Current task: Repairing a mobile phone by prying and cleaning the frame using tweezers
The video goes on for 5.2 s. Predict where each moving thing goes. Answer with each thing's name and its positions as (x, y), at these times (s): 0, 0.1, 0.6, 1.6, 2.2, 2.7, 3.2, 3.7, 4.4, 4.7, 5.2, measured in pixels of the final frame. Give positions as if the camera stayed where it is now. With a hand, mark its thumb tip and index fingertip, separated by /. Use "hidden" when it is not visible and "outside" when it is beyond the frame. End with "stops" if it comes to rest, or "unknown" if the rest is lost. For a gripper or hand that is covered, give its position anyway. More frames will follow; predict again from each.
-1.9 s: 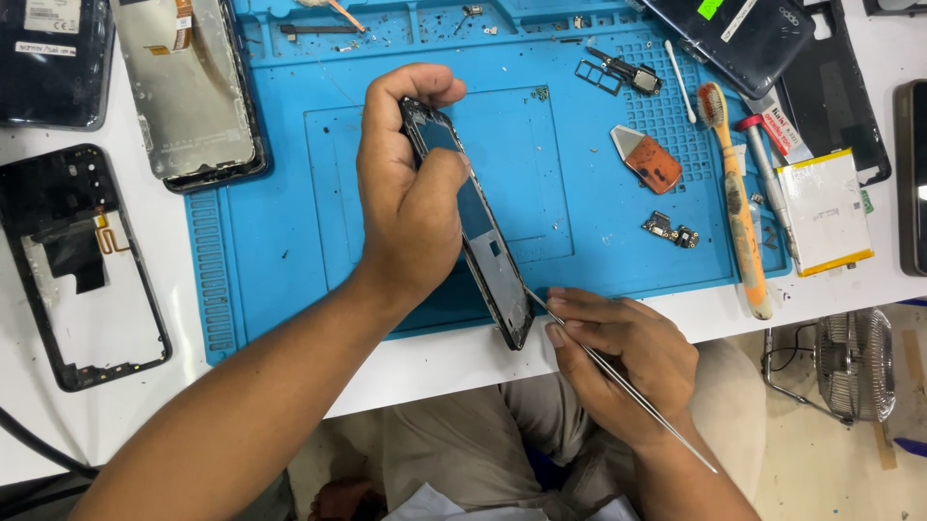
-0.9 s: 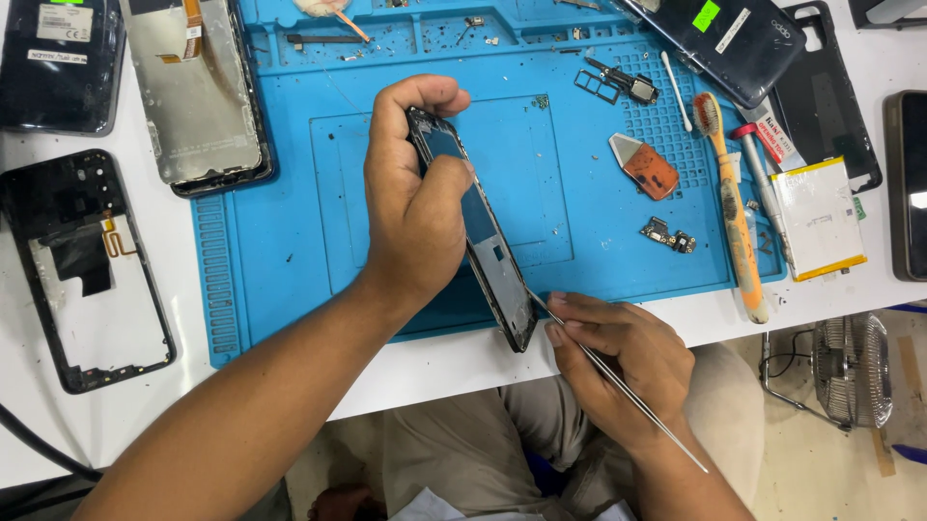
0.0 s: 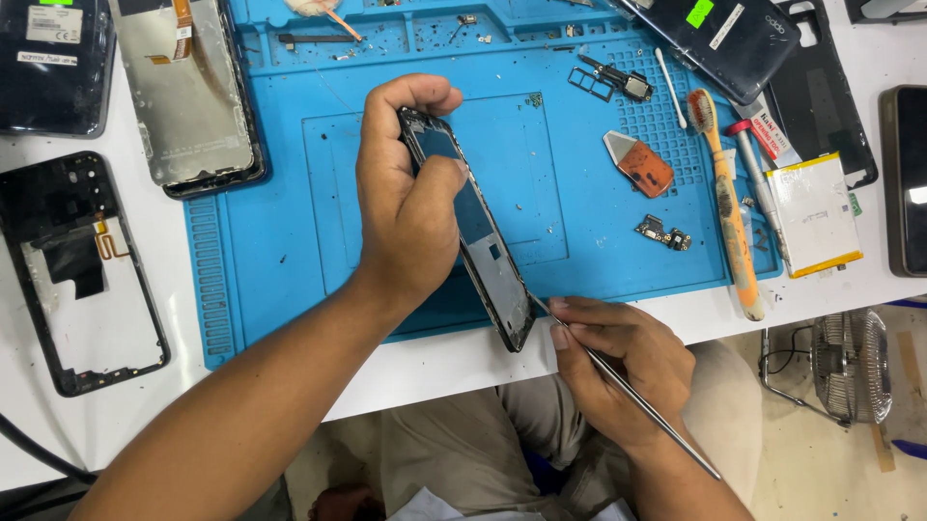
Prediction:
metal tweezers: (623, 384) (622, 382) (628, 376) (608, 379) (619, 377) (614, 371) (633, 369) (627, 369) (614, 368) (630, 373) (613, 366)
left hand: (447, 165)/(445, 93) (447, 164)/(446, 92) (449, 164)/(446, 95) (449, 159)/(449, 95) (447, 158)/(450, 94) (450, 159)/(454, 97) (448, 158)/(454, 97) (449, 159)/(454, 96) (456, 167)/(464, 106) (452, 161)/(456, 98) (453, 160)/(456, 101)
right hand: (556, 325)/(580, 339) (556, 324)/(579, 338) (561, 325)/(579, 334) (549, 320)/(563, 331) (567, 337)/(565, 322) (561, 327)/(565, 325) (571, 330)/(577, 326) (567, 329)/(574, 326) (559, 326)/(568, 323) (569, 329)/(581, 328) (560, 325)/(567, 322)

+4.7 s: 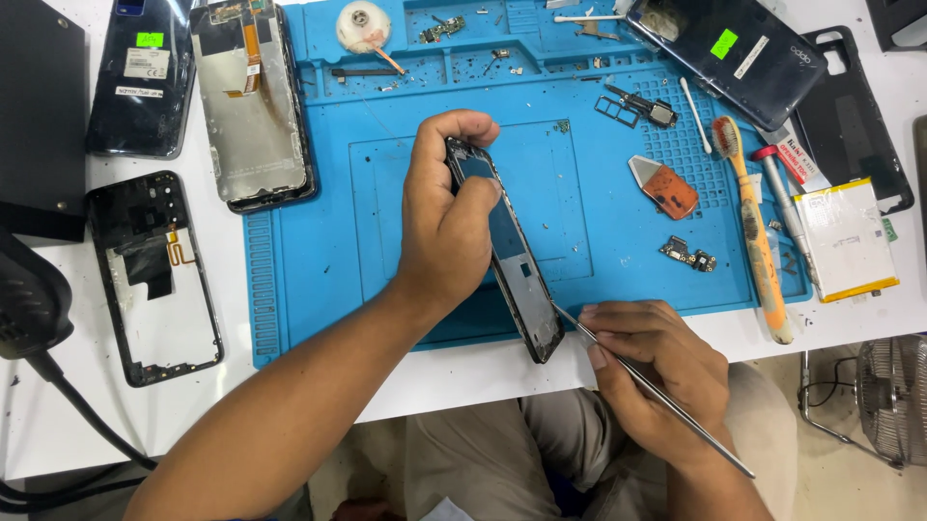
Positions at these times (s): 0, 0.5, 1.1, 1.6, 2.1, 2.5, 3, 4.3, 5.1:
metal tweezers: (652, 389) (634, 382) (653, 382) (642, 382) (616, 382) (630, 377) (638, 378) (635, 378) (618, 373)
right hand: (592, 344)/(603, 344) (583, 340)/(590, 337) (595, 338)/(602, 333) (587, 340)/(592, 333) (571, 335)/(580, 337) (577, 332)/(587, 333) (582, 336)/(593, 332) (581, 335)/(590, 331) (573, 327)/(580, 327)

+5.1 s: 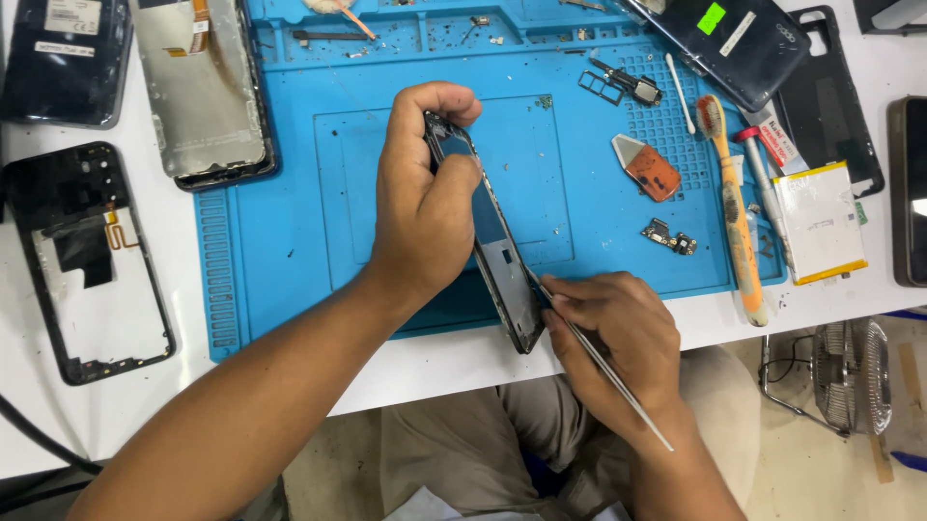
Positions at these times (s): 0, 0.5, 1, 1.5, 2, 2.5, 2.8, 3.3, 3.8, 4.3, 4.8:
metal tweezers: (600, 360) (619, 364) (621, 364) (613, 364) (609, 362) (587, 324) (595, 326) (587, 310) (585, 312) (602, 367) (605, 349)
right hand: (553, 313)/(561, 314) (565, 326)/(572, 319) (566, 324)/(572, 318) (559, 321)/(568, 316) (557, 316)/(565, 312) (539, 282)/(543, 282) (540, 285)/(544, 282) (535, 271)/(535, 271) (536, 276)/(536, 276) (555, 321)/(556, 323) (552, 305)/(560, 301)

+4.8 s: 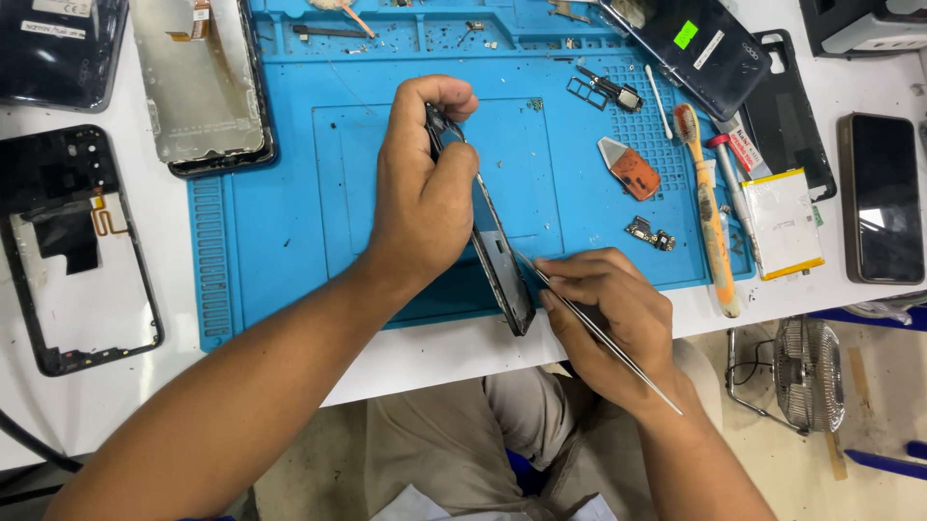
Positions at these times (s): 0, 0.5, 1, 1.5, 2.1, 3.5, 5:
black phone mid-frame: (484, 221) (484, 222) (484, 221) (482, 220) (462, 221) hidden (494, 241)
metal tweezers: (597, 331) (591, 327) (568, 278) (565, 291) (561, 288) hidden (583, 306)
left hand: (457, 152)/(469, 97) (459, 153)/(471, 99) (457, 153)/(469, 99) (453, 151)/(467, 97) (447, 163)/(452, 107) unknown
right hand: (546, 291)/(554, 287) (540, 287)/(546, 282) (515, 234)/(519, 243) (517, 241)/(526, 251) (531, 252)/(531, 243) (551, 255)/(527, 245) (540, 266)/(544, 271)

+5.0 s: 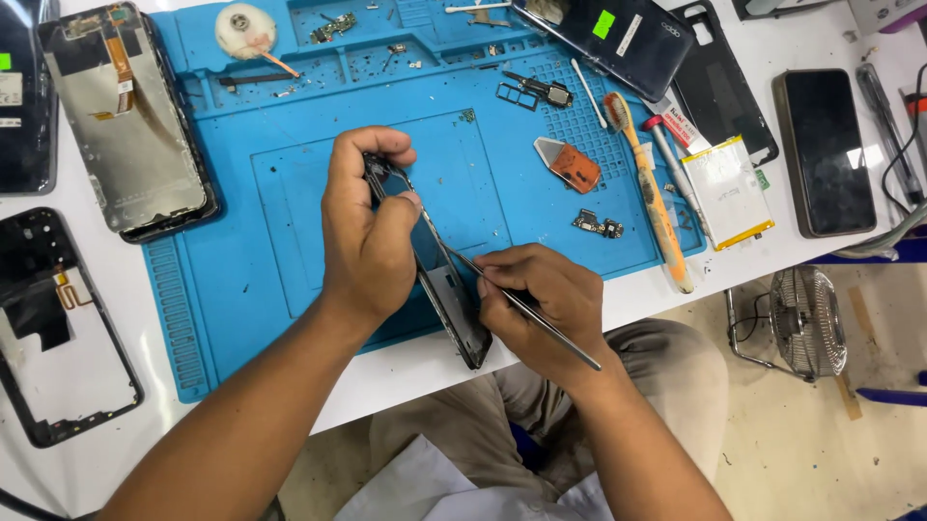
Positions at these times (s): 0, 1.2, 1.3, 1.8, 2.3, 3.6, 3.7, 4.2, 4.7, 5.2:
metal tweezers: (524, 307) (516, 300) (515, 299) (488, 270) (490, 274) (496, 286) (503, 298) (490, 287) (515, 298) (480, 274)
right hand: (480, 274)/(484, 279) (477, 271)/(481, 277) (476, 272)/(481, 276) (454, 248)/(465, 255) (465, 252)/(473, 263) (464, 261)/(476, 273) (464, 269)/(477, 284) (457, 264)/(467, 264) (477, 262)/(484, 270) (444, 246)/(452, 242)

